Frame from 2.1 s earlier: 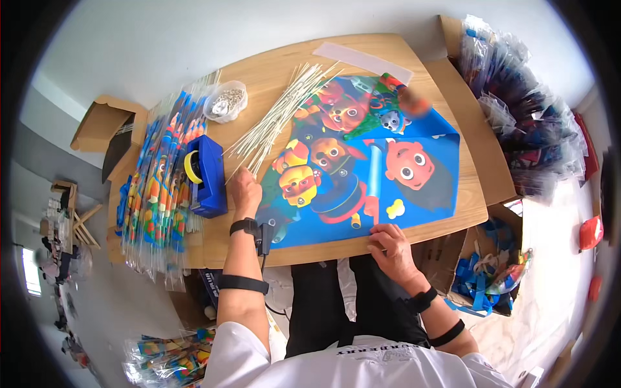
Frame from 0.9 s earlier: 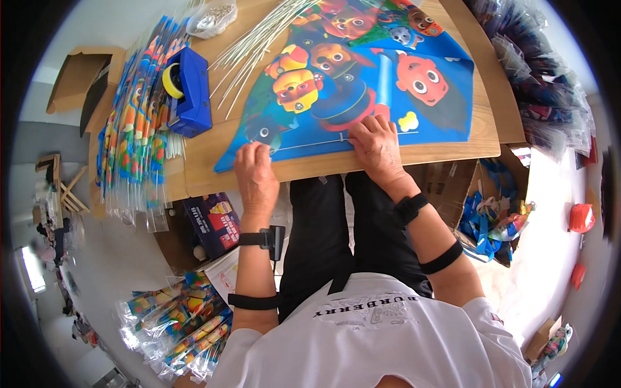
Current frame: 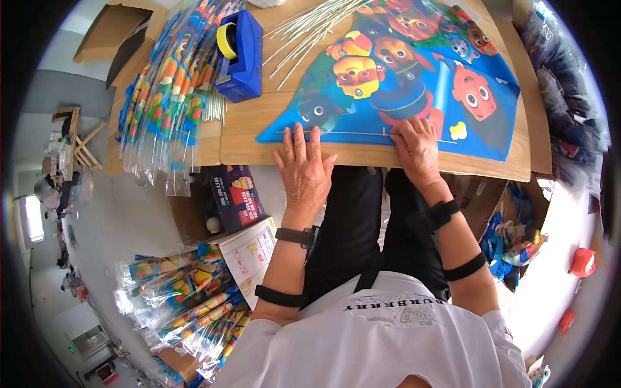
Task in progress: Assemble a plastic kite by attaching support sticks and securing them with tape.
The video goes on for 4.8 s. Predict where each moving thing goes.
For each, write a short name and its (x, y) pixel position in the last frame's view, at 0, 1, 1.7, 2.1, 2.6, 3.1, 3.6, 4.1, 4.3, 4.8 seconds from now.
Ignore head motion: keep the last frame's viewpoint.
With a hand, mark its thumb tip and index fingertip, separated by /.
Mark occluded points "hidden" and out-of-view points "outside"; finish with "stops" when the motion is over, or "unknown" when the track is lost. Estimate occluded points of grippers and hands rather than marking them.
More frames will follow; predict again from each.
pile of rolled kites in clear sleeves: (173, 85) (173, 85) (173, 85) (173, 85) (173, 85) (173, 85) (182, 74) (175, 83) (179, 77) (168, 80)
right hand: (398, 135)/(398, 132) (377, 135)/(378, 132) (375, 136)/(377, 133) (377, 134)/(380, 132) (378, 135)/(381, 132) (381, 140)/(386, 131) (353, 139)/(355, 133) (308, 193)/(311, 191) (310, 198)/(314, 196) (314, 198)/(315, 195)

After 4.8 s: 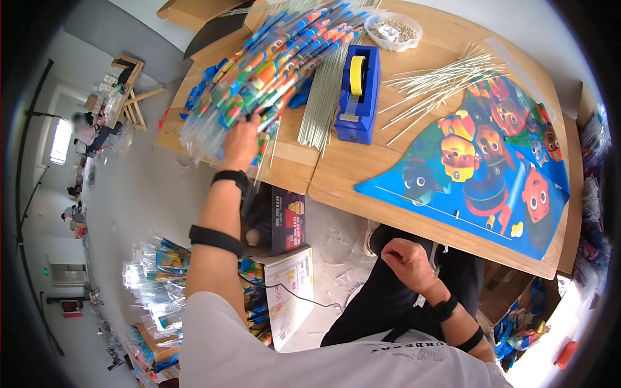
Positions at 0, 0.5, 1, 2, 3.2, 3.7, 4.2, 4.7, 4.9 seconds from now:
pile of rolled kites in clear sleeves: (260, 78) (257, 76) (257, 76) (257, 76) (257, 76) (257, 76) (259, 71) (258, 65) (265, 58)
long thin pale stick: (276, 131) (281, 122) (299, 177) (281, 130) (288, 125) stops
left hand: (252, 133)/(256, 117) (277, 152)/(274, 150) (307, 253)/(304, 257) (278, 169)/(274, 170) (423, 159)/(416, 149) (275, 137)/(274, 131) (295, 104)/(301, 94) (278, 89)/(276, 80) (287, 85)/(285, 83)
right hand: (388, 257)/(389, 255) (389, 254)/(390, 253) (370, 260)/(372, 258) (359, 275)/(357, 276) (408, 264)/(402, 265) (386, 255)/(384, 256) (364, 257)/(367, 254) stops

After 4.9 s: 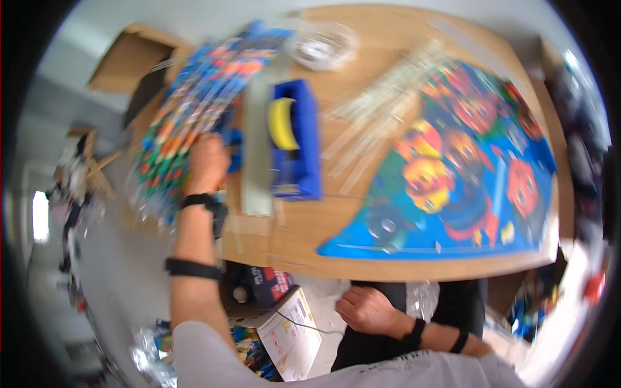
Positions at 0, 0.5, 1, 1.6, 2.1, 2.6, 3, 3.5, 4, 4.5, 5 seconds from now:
pile of rolled kites in clear sleeves: (192, 116) (189, 115) (178, 111) (188, 108) (174, 140) stops
long thin pale stick: hidden hidden hidden hidden hidden (302, 329) (329, 326) (321, 322) (323, 322) (322, 335) (308, 339)
left hand: (216, 148)/(214, 146) (210, 155)/(210, 151) (196, 141)/(194, 140) (225, 112)/(219, 111) (223, 218)/(223, 220) (330, 365)/(331, 367) (337, 361)/(337, 362) (257, 261)/(260, 242) (275, 158)/(269, 161) (300, 314)/(295, 317) (320, 380)/(321, 382)
right hand: (342, 312)/(345, 309) (343, 314)/(346, 313) (346, 312)/(350, 310) (343, 312)/(345, 310) (344, 313)/(348, 311) (319, 339)/(319, 339) (327, 333)/(331, 335) (327, 333)/(330, 337) (323, 340)/(326, 343) (321, 331)/(324, 333) (321, 331)/(324, 334)

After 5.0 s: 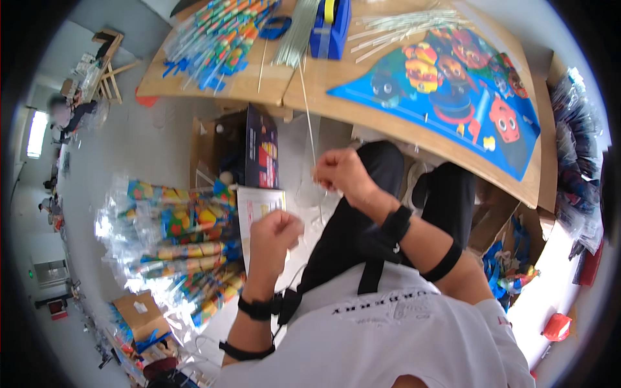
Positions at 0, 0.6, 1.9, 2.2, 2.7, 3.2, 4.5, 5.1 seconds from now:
long thin pale stick: (310, 131) (314, 81) stops
strip of clear tape: hidden hidden (342, 119) (422, 140) (434, 132) (422, 126) (417, 127) (414, 126)
left hand: (297, 225)/(296, 229) (295, 232)/(292, 232) (257, 206)/(254, 203) (309, 134)/(303, 138) (333, 101)/(330, 102) (326, 91)/(329, 87) (320, 89)/(318, 89) (333, 91)/(326, 90)
right hand: (312, 170)/(315, 173) (321, 90)/(324, 96) (426, 53)/(432, 56) (509, 159)/(508, 160) (508, 168)/(508, 170) (501, 162)/(504, 167) (484, 157)/(487, 163) (484, 158)/(489, 166)

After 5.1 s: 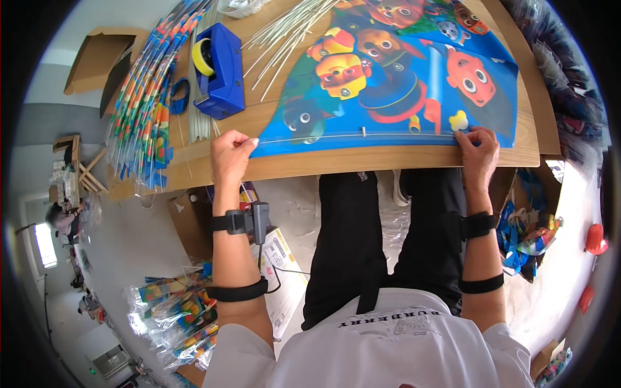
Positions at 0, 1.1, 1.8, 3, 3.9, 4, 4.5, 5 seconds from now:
strip of clear tape: (357, 139) (359, 139) (357, 136) (356, 136) (357, 135) (356, 135) (355, 134) (327, 136)
left hand: (256, 140)/(250, 142) (260, 142)/(253, 145) (260, 143)/(252, 145) (252, 139)/(253, 139) (241, 120)/(243, 128) (236, 118)/(239, 128) (257, 132)/(248, 129) (255, 137)/(237, 133)
right hand: (459, 134)/(468, 141) (459, 133)/(467, 141) (434, 143)/(445, 125) (290, 172)/(287, 138) (279, 145)/(276, 136) (279, 144)/(275, 135) (274, 144)/(272, 134) (265, 135)/(254, 125)

